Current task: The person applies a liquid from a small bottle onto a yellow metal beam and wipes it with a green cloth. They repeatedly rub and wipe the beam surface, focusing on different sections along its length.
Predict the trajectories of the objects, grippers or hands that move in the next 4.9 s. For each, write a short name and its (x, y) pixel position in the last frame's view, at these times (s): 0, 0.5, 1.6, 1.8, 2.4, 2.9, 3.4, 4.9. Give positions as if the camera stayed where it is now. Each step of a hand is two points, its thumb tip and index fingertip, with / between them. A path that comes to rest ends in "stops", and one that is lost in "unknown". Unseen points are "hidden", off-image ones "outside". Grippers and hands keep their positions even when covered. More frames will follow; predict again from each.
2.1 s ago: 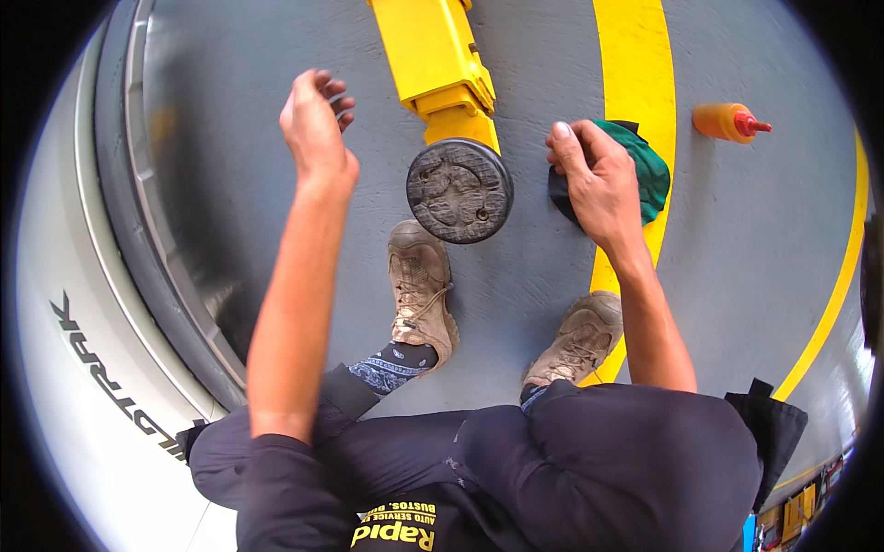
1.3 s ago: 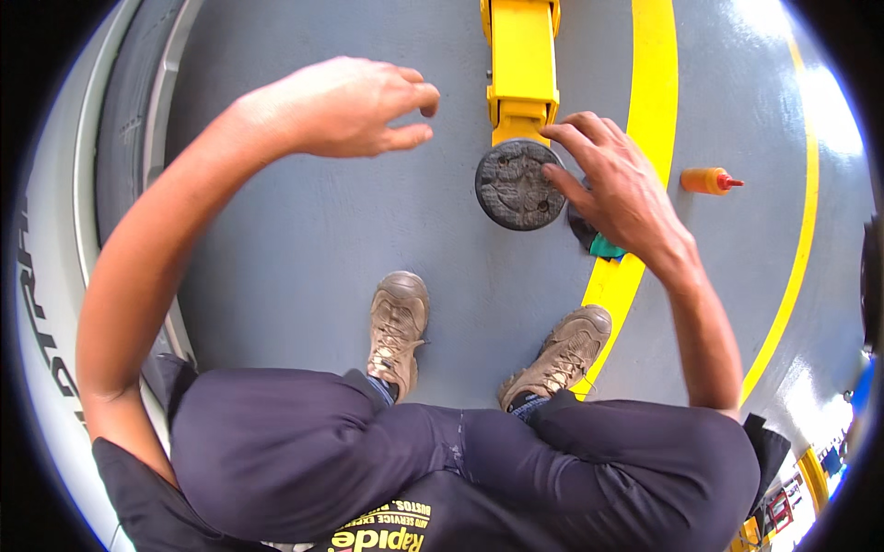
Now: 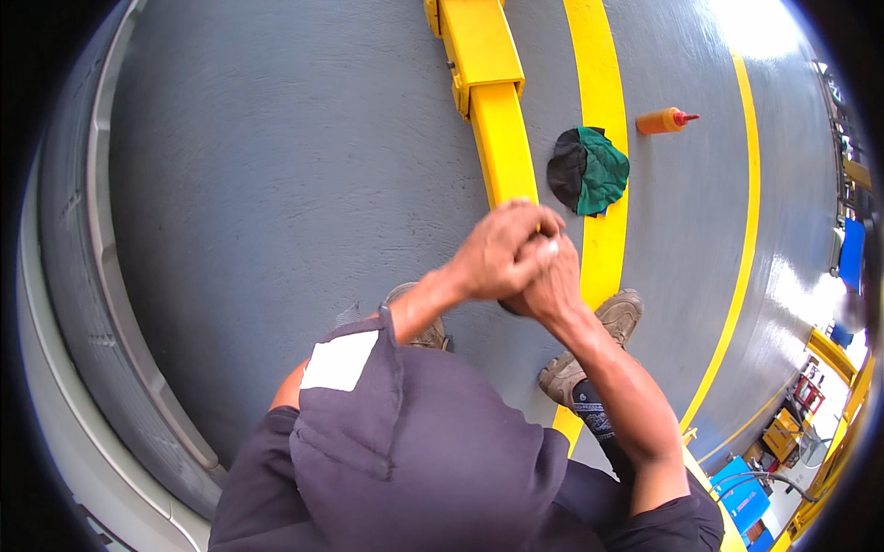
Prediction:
yellow telescopic lift arm with black pad: (501, 138) (509, 195) (512, 181) (515, 188) (515, 177) stops
orange squeeze bottle with red nozzle: (663, 121) (663, 121) (663, 121) (663, 121) (663, 121) (640, 98) (475, 26) (479, 8)
left hand: (551, 250)/(550, 231) (473, 180)/(470, 171) (541, 275)/(514, 258) (542, 282)/(516, 266) (362, 108)/(374, 118) (325, 95)/(314, 92) (328, 93)/(320, 90) (449, 13)/(470, 14)
right hand: (500, 263)/(499, 233) (500, 277)/(526, 280) (516, 294)/(537, 286) (512, 303)/(536, 292) (656, 155)/(677, 160) (621, 94)/(636, 92) (459, 42)/(503, 39) (468, 22)/(506, 35)

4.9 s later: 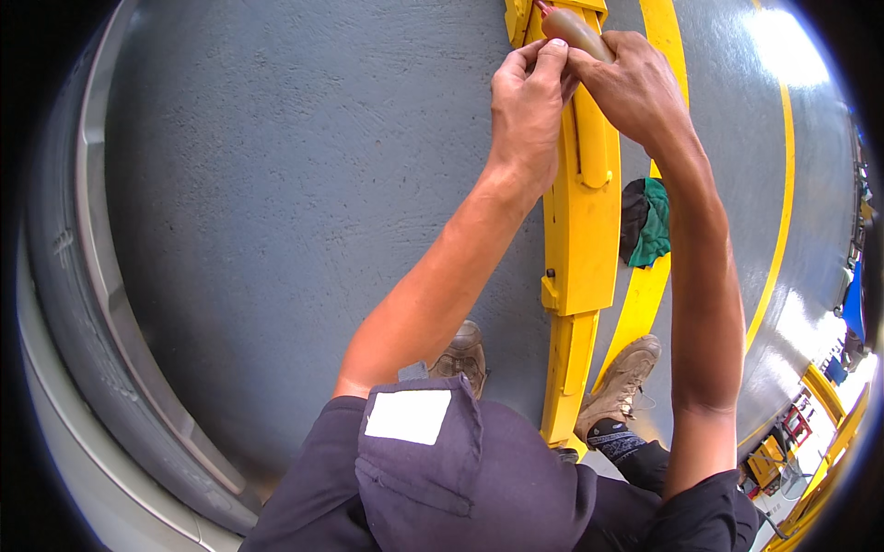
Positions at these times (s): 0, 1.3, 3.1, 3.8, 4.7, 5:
orange squeeze bottle with red nozzle: (576, 34) (662, 114) (628, 80) (619, 71) (715, 253) (719, 254)
left hand: (554, 42)/(570, 43) (639, 129)/(627, 95) (631, 130)/(603, 81) (631, 129)/(606, 81) (530, 266)/(526, 225) (523, 284)/(521, 252)
right hand: (563, 49)/(593, 67) (636, 126)/(625, 112) (618, 42)/(615, 91) (610, 61)/(602, 87) (701, 241)/(708, 244) (670, 282)/(679, 277)

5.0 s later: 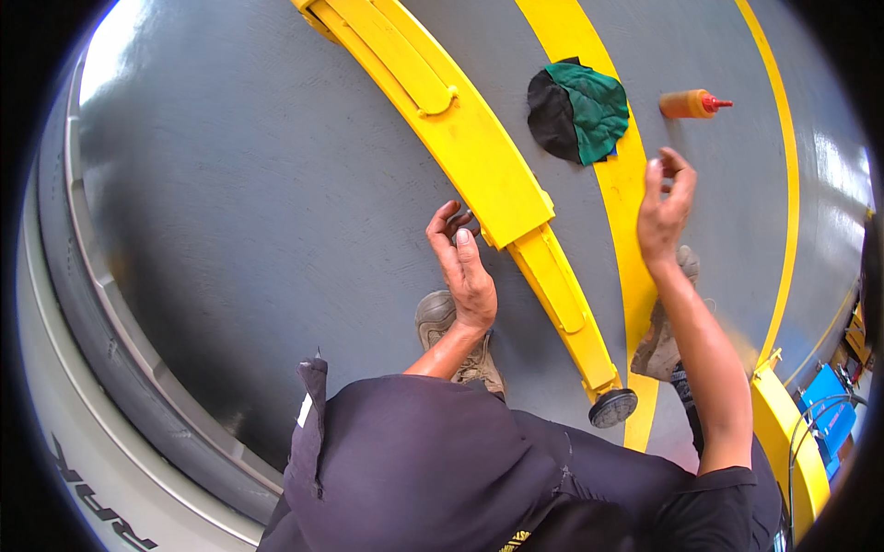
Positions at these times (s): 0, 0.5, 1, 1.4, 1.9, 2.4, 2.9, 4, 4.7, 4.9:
yellow telescopic lift arm with black pad: (481, 163) (481, 163) (489, 159) (493, 156) (462, 134) (438, 86) (381, 21) (425, 67) (481, 148) (480, 151)
left hand: (460, 234)/(455, 204) (561, 330)/(551, 328) (576, 385)/(562, 382) (581, 370)/(576, 373) (581, 329)/(590, 329) (550, 230)/(560, 252) (420, 66)/(453, 100) outside outside (295, 10)/(274, 31)
right hand: (649, 162)/(662, 153) (619, 326)/(630, 337) (634, 364)/(620, 384) (632, 364)/(614, 381) (612, 248)/(585, 275) (586, 162)/(571, 189) (474, 18)/(462, 51) (427, 154)/(458, 127) (534, 322)/(551, 297) (548, 285)/(559, 267)

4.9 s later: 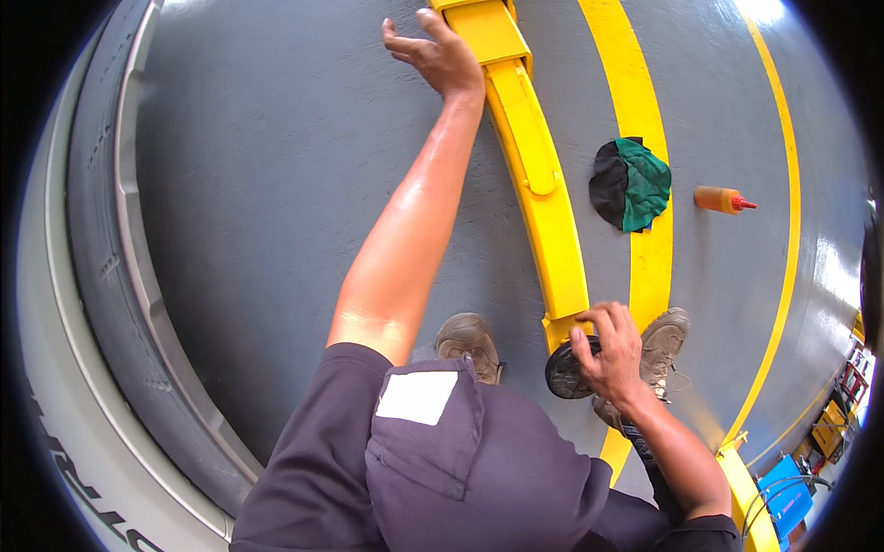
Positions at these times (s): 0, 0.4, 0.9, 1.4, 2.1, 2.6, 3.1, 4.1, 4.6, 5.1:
yellow telescopic lift arm with black pad: (544, 196) (550, 194) (545, 173) (552, 183) stops
orange squeeze bottle with red nozzle: (720, 200) (720, 200) (720, 200) (720, 200) (724, 201) (634, 141) (513, 115) (521, 96) (521, 99) (530, 103)
left hand: (429, 8)/(392, 17) (407, 15)/(400, 17) (410, 1)/(402, 5) (412, 4)/(407, 3) (375, 93)/(350, 84) (387, 90)/(366, 81) (395, 89)/(376, 77) (492, 102)/(514, 105) stops
right hand: (573, 328)/(586, 314) (520, 193)/(558, 194) (516, 170)/(555, 171) (525, 186)/(566, 188) (699, 187)/(722, 193) (612, 151)/(625, 148) (501, 143)/(540, 145) (505, 108)/(533, 120) (506, 109)/(532, 124) (517, 119)/(544, 124)

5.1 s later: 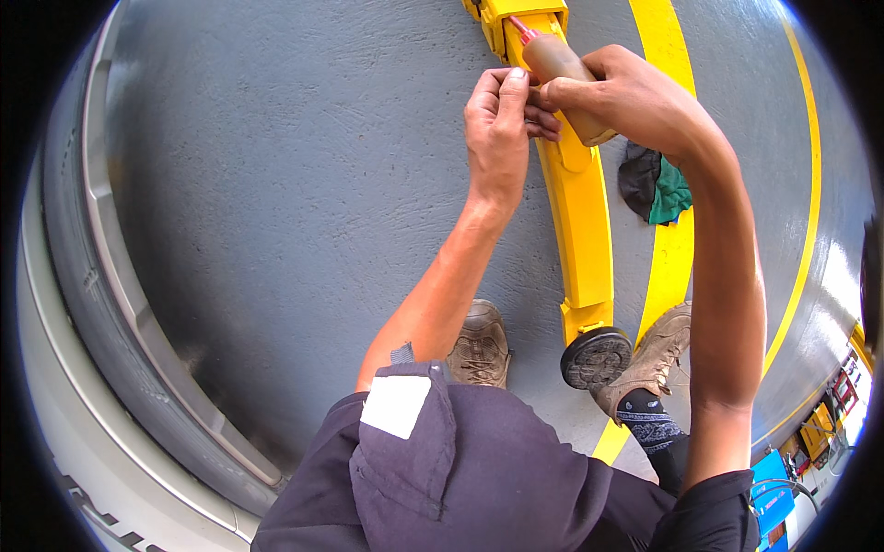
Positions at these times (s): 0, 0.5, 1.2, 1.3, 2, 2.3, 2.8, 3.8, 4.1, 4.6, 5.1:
yellow telescopic lift arm with black pad: (573, 171) (573, 171) (573, 171) (573, 171) (573, 171) (573, 171) (573, 171) (573, 171) (574, 164) (566, 106) (531, 27)
orange squeeze bottle with red nozzle: (564, 76) (605, 83) (594, 69) (593, 72) (604, 71) (649, 113) (743, 193) (749, 198) stops
left hand: (515, 72)/(538, 80) (531, 78)/(548, 83) (533, 78)/(548, 81) (532, 78)/(547, 81) (528, 83)/(544, 84) (529, 90)/(544, 89) (510, 230)/(518, 230) (537, 313)/(577, 363) (550, 330)/(584, 359) (527, 237)/(602, 253) (483, 127)/(576, 142)
right hand: (547, 94)/(574, 100) (590, 95)/(612, 97) (574, 55)/(589, 86) (572, 62)/(589, 89) (583, 88)/(599, 99) (634, 129)/(642, 116) (722, 180)/(735, 180) (613, 310)/(614, 346) (634, 322)/(594, 357) (646, 204)/(602, 236) (628, 84)/(592, 116)

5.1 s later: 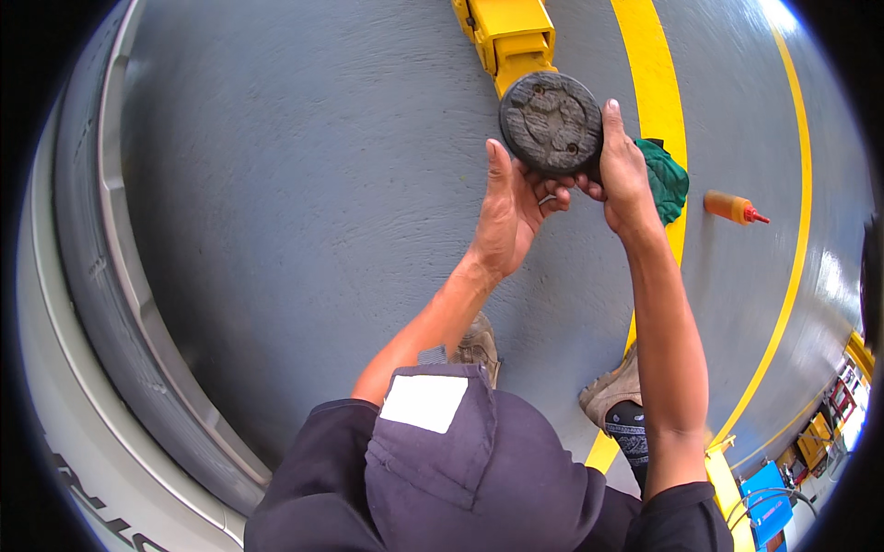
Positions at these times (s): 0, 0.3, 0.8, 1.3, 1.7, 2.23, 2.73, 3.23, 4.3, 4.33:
yellow telescopic lift arm with black pad: (521, 52) outside stops
green, black and blue cloth: (660, 181) (660, 181) (657, 179) (603, 212) (556, 234) (455, 232) (487, 160) (498, 179) (726, 290) (720, 281)
left hand: (477, 144)/(564, 158) (525, 176)/(565, 189) (564, 204)/(584, 225) (582, 201)/(588, 199) (502, 181)/(535, 163) (424, 159)/(464, 133) (403, 139)/(452, 108) (432, 160)/(490, 126) (386, 121)/(424, 100) (390, 109)/(426, 93)
right hand: (614, 104)/(580, 135) (677, 181)/(680, 183) (646, 192)/(656, 184) (616, 198)/(627, 192) (530, 245)/(545, 231) (477, 263)/(496, 173) (493, 306)/(487, 169) (457, 307)/(464, 199) (717, 204)/(659, 218) (710, 205)/(651, 219)

